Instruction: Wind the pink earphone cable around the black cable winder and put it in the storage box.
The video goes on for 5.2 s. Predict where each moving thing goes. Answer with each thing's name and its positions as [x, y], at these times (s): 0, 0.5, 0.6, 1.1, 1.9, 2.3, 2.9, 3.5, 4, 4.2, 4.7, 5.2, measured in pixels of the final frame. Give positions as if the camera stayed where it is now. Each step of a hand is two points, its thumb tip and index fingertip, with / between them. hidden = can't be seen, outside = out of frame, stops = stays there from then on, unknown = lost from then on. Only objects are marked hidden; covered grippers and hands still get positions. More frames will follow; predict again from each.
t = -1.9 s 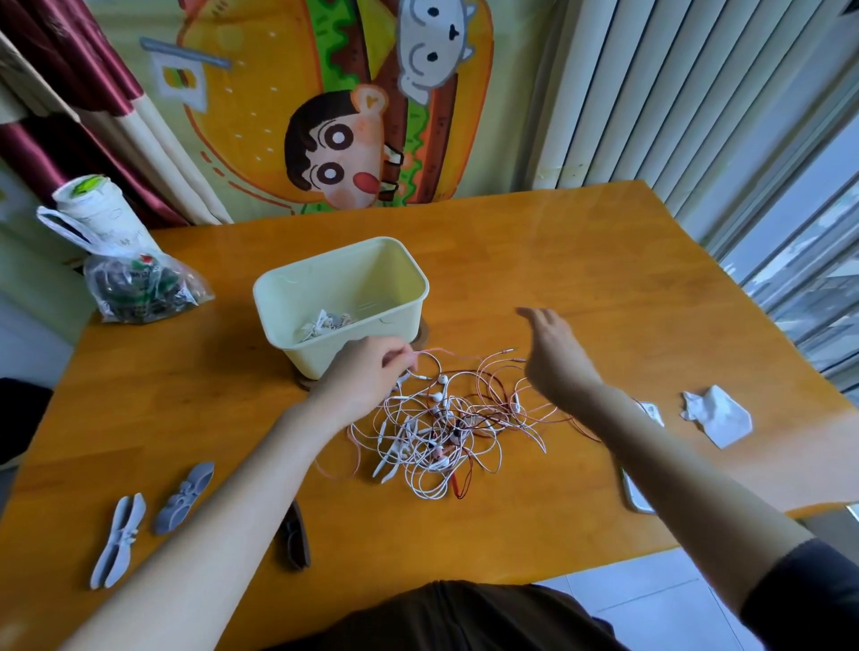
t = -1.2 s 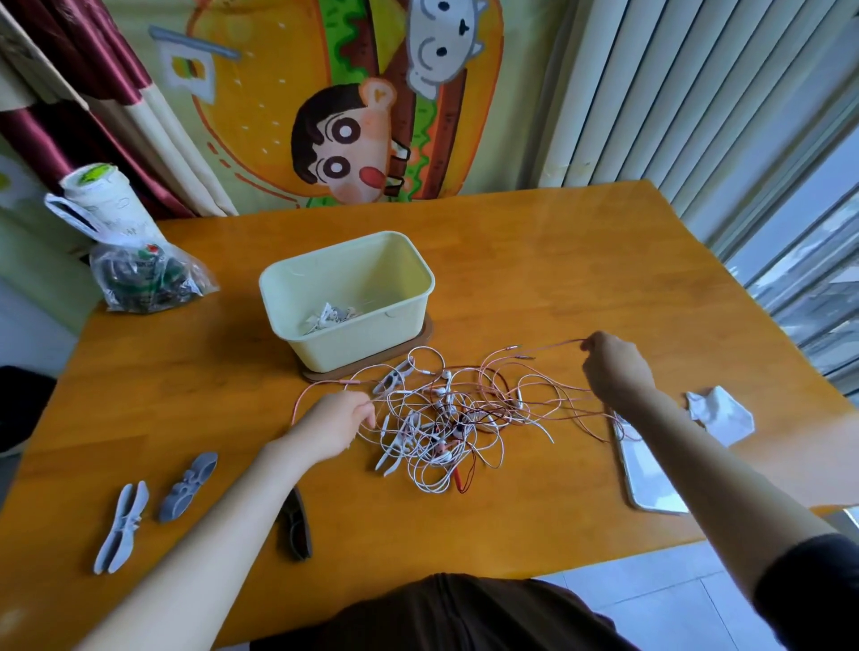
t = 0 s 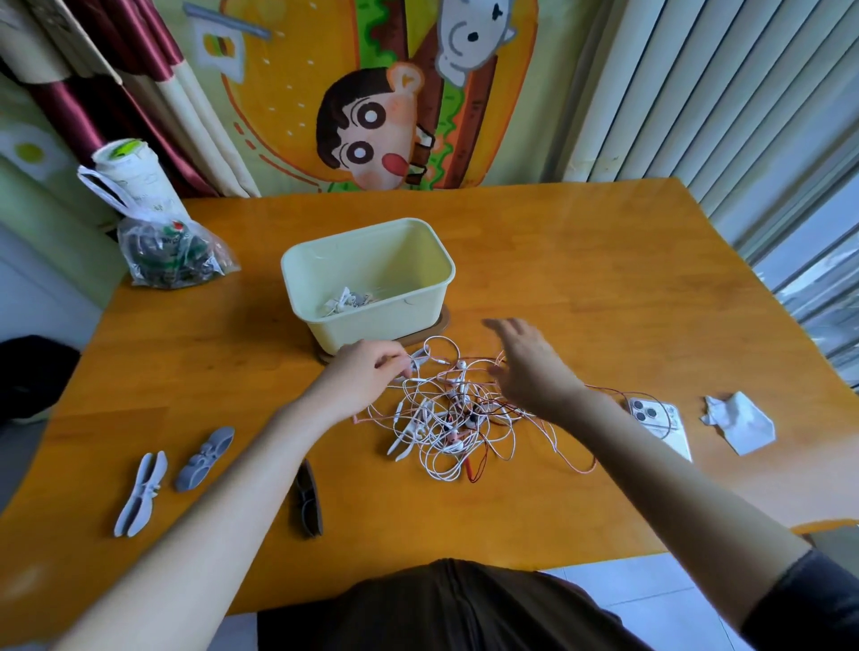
pink earphone cable: [497, 400] [506, 389] [514, 387] [534, 383] [512, 385] [501, 413] [517, 402] [498, 397] [500, 403] stops
black cable winder: [307, 498] [307, 498] [307, 498] [307, 498] [307, 498] [307, 498] [307, 498] [307, 498] [307, 497] [319, 481] [340, 422] [373, 373]
left hand: [408, 356]/[411, 380] [394, 373]/[390, 395] [388, 373]/[388, 393] [427, 247]/[438, 262] [404, 252]/[425, 274] [412, 307]/[419, 334] [349, 298]/[369, 305] [383, 387]/[382, 387] [329, 498]/[290, 498] [319, 493]/[303, 484] [346, 431]/[341, 421] [389, 403]/[399, 395]
right hand: [490, 364]/[483, 313] [514, 310]/[495, 323] [538, 303]/[517, 316] [567, 231]/[551, 245] [515, 304]/[513, 288] [424, 311]/[422, 330] [503, 287]/[495, 304] [391, 390]/[390, 399] [402, 396]/[410, 415] [409, 399]/[413, 413] [402, 371]/[395, 385] [388, 378]/[394, 401]

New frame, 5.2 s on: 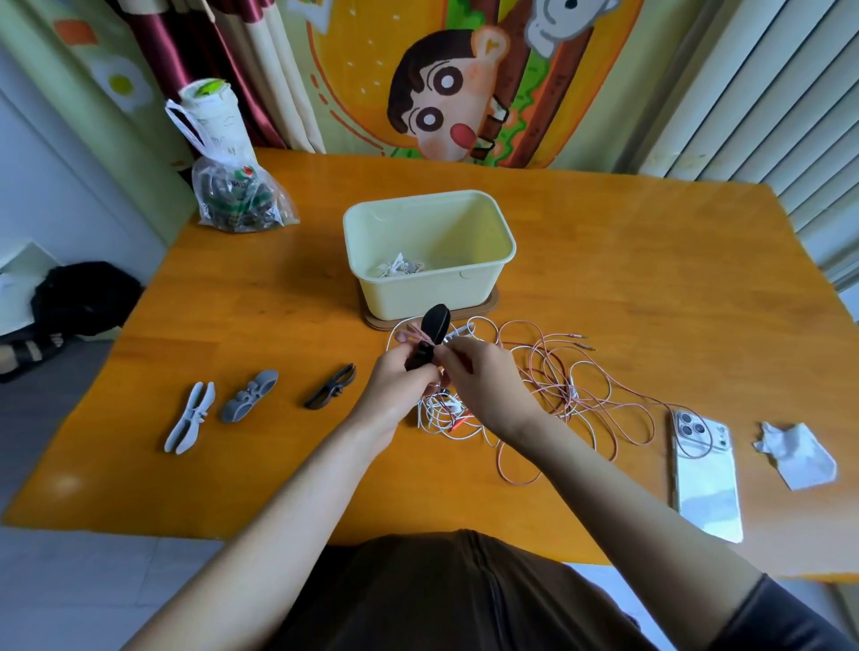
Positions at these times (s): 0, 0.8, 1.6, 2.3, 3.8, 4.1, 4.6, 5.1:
pink earphone cable: [550, 389] [554, 393] [557, 394] [559, 394] [541, 415] [569, 403] [554, 399] [557, 430]
black cable winder: [428, 337] [437, 345] [439, 346] [439, 339] [456, 355] [456, 331] [435, 319] [450, 371]
left hand: [436, 371]/[447, 364] [425, 339]/[440, 329] [436, 329]/[445, 339] [424, 323]/[439, 316] [445, 353]/[458, 342] [444, 325]/[457, 314] [419, 313]/[431, 312] [439, 369]/[447, 360]
right hand: [439, 345]/[441, 369] [449, 340]/[448, 348] [448, 345]/[445, 364] [449, 340]/[441, 363] [479, 326]/[482, 330] [467, 337]/[465, 355] [443, 368]/[441, 385] [478, 343]/[479, 354]

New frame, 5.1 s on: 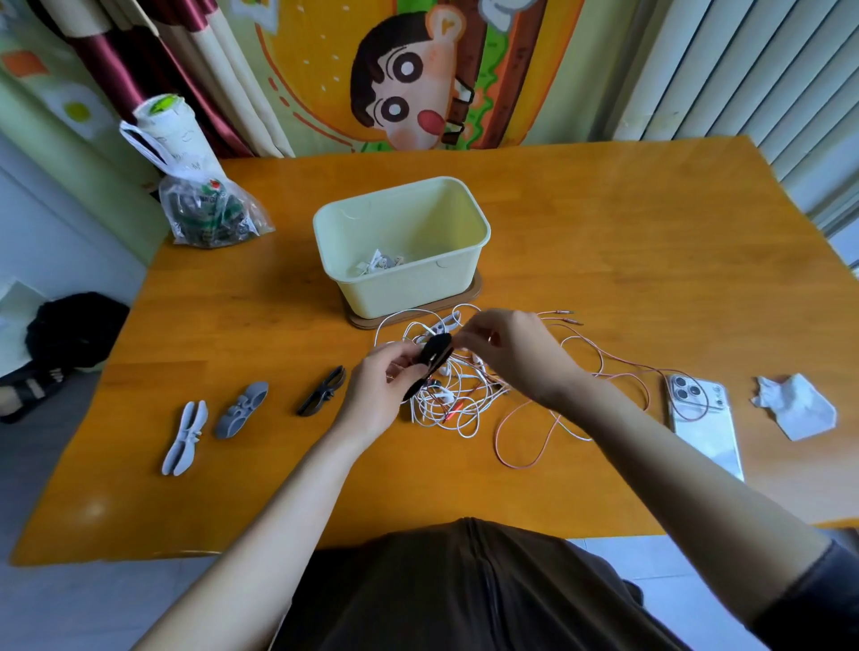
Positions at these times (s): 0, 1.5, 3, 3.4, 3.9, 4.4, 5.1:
pink earphone cable: [544, 409] [534, 372] [505, 364] [515, 367] [521, 370] [545, 397] [576, 367]
black cable winder: [427, 364] [387, 355] [367, 321] [388, 356] [379, 369] [442, 371] [458, 340]
left hand: [421, 362]/[429, 352] [386, 355]/[388, 350] [366, 325]/[366, 308] [380, 358]/[380, 329] [372, 369]/[380, 344] [437, 373]/[444, 344] [452, 340]/[466, 330]
right hand: [455, 331]/[458, 343] [421, 349]/[414, 369] [386, 363]/[375, 390] [406, 350]/[399, 360] [393, 345]/[395, 346] [459, 337]/[464, 344] [490, 348]/[487, 386]

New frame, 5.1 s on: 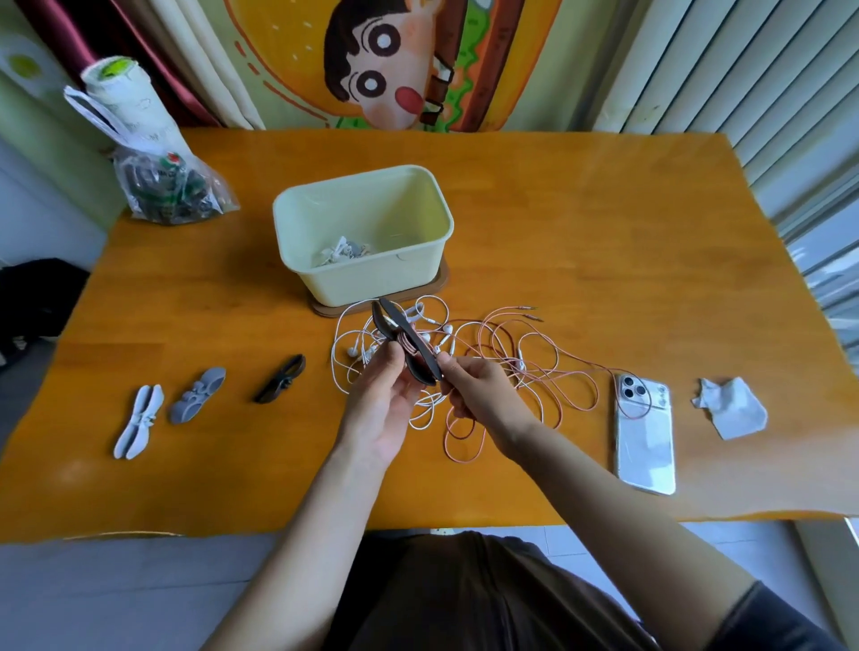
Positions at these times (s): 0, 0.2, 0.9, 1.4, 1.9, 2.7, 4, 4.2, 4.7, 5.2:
pink earphone cable: [517, 373] [517, 369] [487, 367] [477, 381] [467, 373] [481, 359] [459, 379] [474, 360] [471, 359] [472, 390]
black cable winder: [405, 341] [413, 333] [372, 337] [391, 348] [392, 336] [354, 309] [392, 319] [363, 306] [344, 301] [388, 352]
left hand: [397, 342]/[416, 330] [402, 336]/[426, 324] [367, 343]/[362, 316] [383, 349]/[393, 323] [384, 338]/[402, 318] [344, 308]/[353, 302] [385, 322]/[405, 301] [356, 310]/[369, 288] [338, 305]/[341, 291] [380, 351]/[384, 327]
right hand: [437, 351]/[432, 388] [436, 357]/[435, 372] [376, 364]/[384, 382] [410, 321]/[413, 324] [409, 298]/[415, 317] [385, 350]/[382, 365] [424, 298]/[416, 314] [405, 342]/[391, 356] [372, 352]/[361, 365] [407, 324]/[409, 333]

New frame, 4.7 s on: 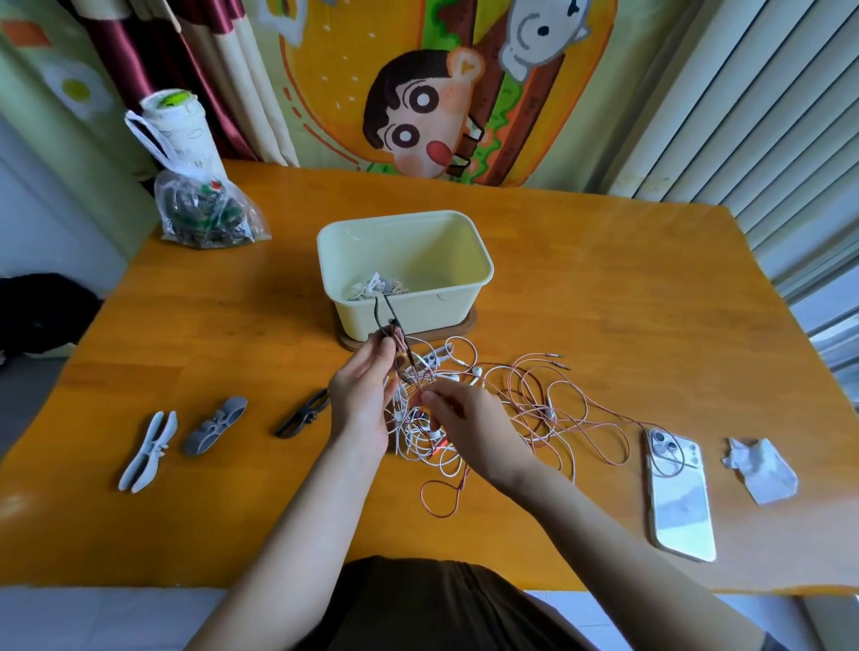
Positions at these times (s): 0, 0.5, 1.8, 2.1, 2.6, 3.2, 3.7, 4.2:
pink earphone cable: [526, 403] [523, 435] [524, 407] [533, 399] [508, 416] [528, 405] [526, 407] [505, 413]
black cable winder: [395, 336] [432, 391] [389, 343] [419, 377] [432, 407] [429, 349] [396, 347] [427, 399]
left hand: [389, 340]/[392, 325] [425, 390]/[429, 365] [385, 347]/[375, 319] [403, 387]/[408, 360] [423, 402]/[435, 376] [426, 353]/[442, 332] [390, 352]/[384, 329] [415, 396]/[421, 372]
right hand: [425, 390]/[411, 403] [461, 363]/[460, 372] [416, 414]/[408, 423] [447, 410]/[436, 410] [474, 374]/[471, 371] [445, 383]/[438, 395] [420, 407]/[417, 417] [474, 366]/[472, 365]

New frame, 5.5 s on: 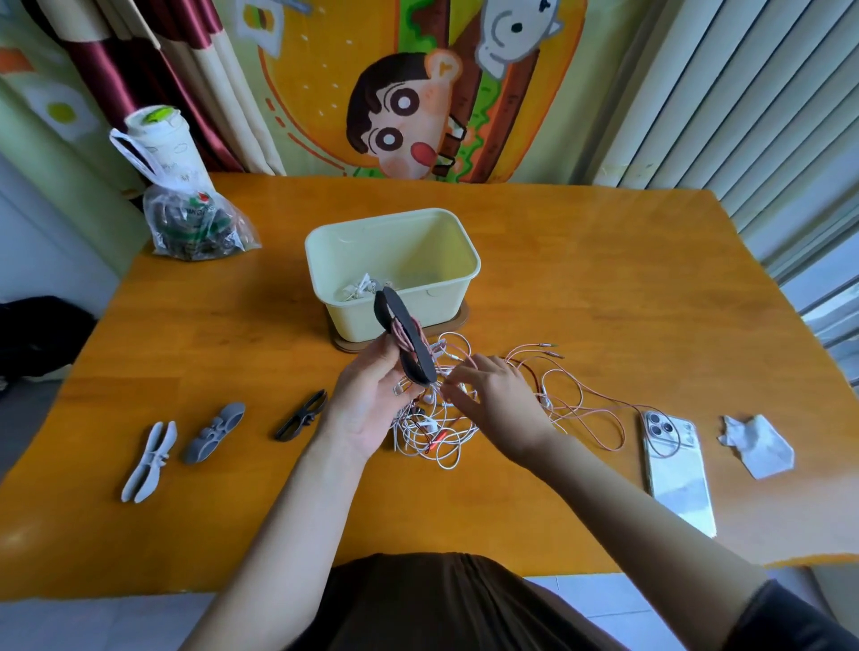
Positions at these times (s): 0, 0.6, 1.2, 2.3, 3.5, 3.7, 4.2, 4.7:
pink earphone cable: [534, 387] [517, 392] [521, 390] [519, 391] [504, 402] [500, 404] [517, 396] [515, 384]
black cable winder: [405, 336] [349, 323] [360, 355] [383, 322] [447, 400] [464, 389] [421, 362] [409, 392]
left hand: [398, 338]/[416, 322] [343, 330]/[338, 313] [352, 358]/[347, 344] [376, 326]/[384, 310] [434, 404]/[446, 373] [456, 391]/[470, 370] [417, 365]/[429, 351] [396, 391]/[397, 369]
right hand: [441, 387]/[445, 384] [433, 429]/[431, 425] [422, 395]/[423, 403] [424, 390]/[416, 396] [488, 350]/[488, 357] [480, 355]/[486, 369] [441, 404]/[435, 425] [449, 395]/[441, 417]

